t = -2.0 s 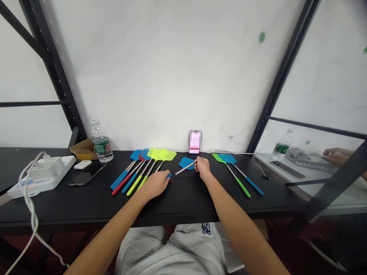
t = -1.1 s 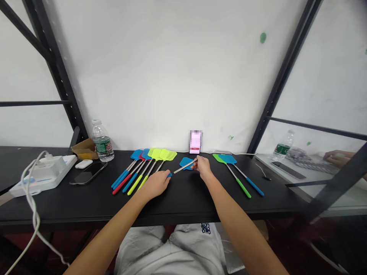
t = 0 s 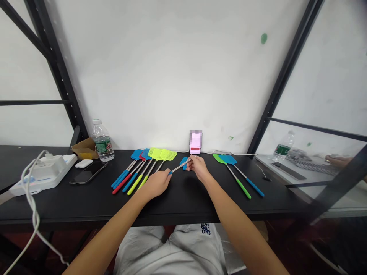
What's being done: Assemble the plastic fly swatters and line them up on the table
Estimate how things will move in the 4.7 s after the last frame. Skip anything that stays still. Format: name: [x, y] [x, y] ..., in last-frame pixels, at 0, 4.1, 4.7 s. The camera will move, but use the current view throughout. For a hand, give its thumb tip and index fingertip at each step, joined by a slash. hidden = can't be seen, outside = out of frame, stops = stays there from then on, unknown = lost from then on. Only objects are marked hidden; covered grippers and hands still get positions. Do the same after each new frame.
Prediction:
telescopic metal rod: [181, 167] [171, 164] [172, 165]
right hand: [190, 155]/[189, 160] [172, 174]/[173, 180] [181, 161]/[191, 158]

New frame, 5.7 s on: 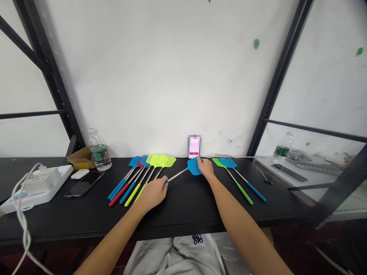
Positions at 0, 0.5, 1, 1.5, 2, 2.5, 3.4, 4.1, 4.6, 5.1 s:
blue swatter head: [194, 167] [194, 167] [194, 167] [195, 168] [195, 168] [195, 168] [194, 166] [193, 166] [194, 154] [193, 157]
right hand: [198, 156]/[199, 164] [197, 157]/[198, 166] [196, 157]/[198, 166] [195, 159]/[199, 167] [195, 159]/[199, 167] [195, 159]/[200, 167] [195, 156]/[197, 164] [197, 155]/[199, 163] [182, 158]/[183, 167] [178, 160]/[183, 170]

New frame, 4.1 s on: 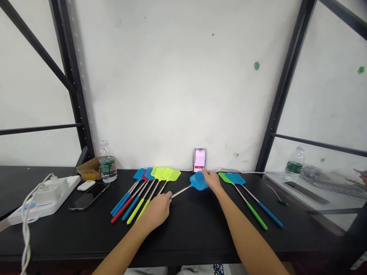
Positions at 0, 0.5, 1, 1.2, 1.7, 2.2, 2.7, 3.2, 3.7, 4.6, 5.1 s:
blue swatter head: [199, 181] [200, 169] [200, 172] [198, 170] [202, 170] [205, 169] [207, 169] [209, 168] [214, 169] [203, 173] [208, 170]
telescopic metal rod: [181, 192] [179, 186] [179, 187] [179, 186] [182, 188] [184, 188] [185, 186] [186, 186] [192, 184] [183, 190] [186, 187]
right hand: [203, 169]/[205, 177] [188, 172]/[188, 182] [184, 174]/[189, 185] [184, 175]/[187, 185] [188, 177]/[194, 185] [191, 175]/[197, 182] [193, 175]/[198, 181] [195, 175]/[201, 181] [200, 174]/[205, 179] [188, 180]/[193, 186] [195, 177]/[200, 182]

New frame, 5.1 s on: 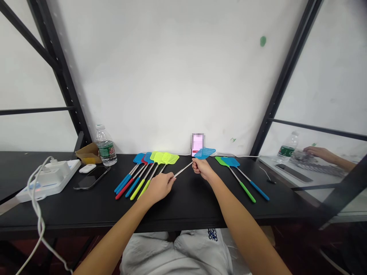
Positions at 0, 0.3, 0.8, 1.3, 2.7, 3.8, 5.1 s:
blue swatter head: [205, 154] [206, 153] [213, 151] [211, 153] [211, 162] [206, 144] [219, 150]
telescopic metal rod: [183, 169] [184, 169] [188, 166] [188, 165] [189, 171] [180, 164] [191, 166]
left hand: [176, 178]/[172, 184] [176, 179]/[172, 184] [175, 180]/[171, 183] [172, 177]/[171, 178] [174, 179]/[171, 181] [172, 173]/[170, 176] [176, 177]/[174, 184]
right hand: [192, 159]/[196, 164] [193, 160]/[197, 164] [201, 155]/[205, 161] [219, 154]/[218, 155] [219, 156]/[216, 159] [206, 153]/[202, 159] [209, 150]/[208, 156]

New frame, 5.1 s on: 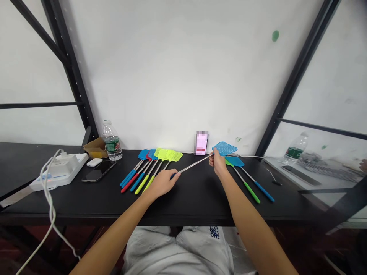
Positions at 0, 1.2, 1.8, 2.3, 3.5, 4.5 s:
blue swatter head: [224, 148] [214, 154] [214, 155] [213, 155] [201, 152] [232, 147]
telescopic metal rod: [195, 163] [189, 166] [189, 166] [188, 166] [183, 168] [243, 164]
blue handle grip: [173, 176] hidden hidden hidden hidden [262, 183]
left hand: [180, 174]/[178, 180] [178, 174]/[174, 179] [177, 173]/[173, 179] [178, 174]/[174, 179] [182, 173]/[179, 177] [176, 167]/[175, 174]
right hand: [214, 148]/[213, 154] [202, 154]/[204, 160] [201, 155]/[202, 161] [199, 155]/[201, 162] [184, 160]/[186, 170] [238, 158]/[245, 166]

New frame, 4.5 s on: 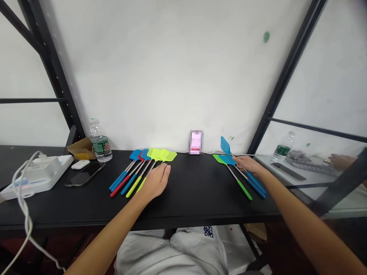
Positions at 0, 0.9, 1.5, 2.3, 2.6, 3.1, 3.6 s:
blue swatter head: [225, 146] [235, 159] stops
telescopic metal rod: [237, 163] [246, 172] stops
blue handle grip: [254, 181] [263, 189] stops
neon yellow fly swatter: [162, 163] [162, 163] [159, 166] [161, 166] [164, 158] [183, 165] [182, 165]
left hand: [170, 168]/[169, 175] [171, 170]/[167, 178] [154, 175]/[151, 173] [154, 175]/[154, 176] [160, 169]/[157, 170] [174, 176]/[172, 179] [174, 175]/[171, 180]
right hand: [231, 157]/[239, 164] [242, 167]/[248, 172] [188, 165]/[191, 171] [187, 160]/[191, 168] [184, 159]/[187, 170] [193, 152]/[190, 161] [191, 151]/[195, 160]

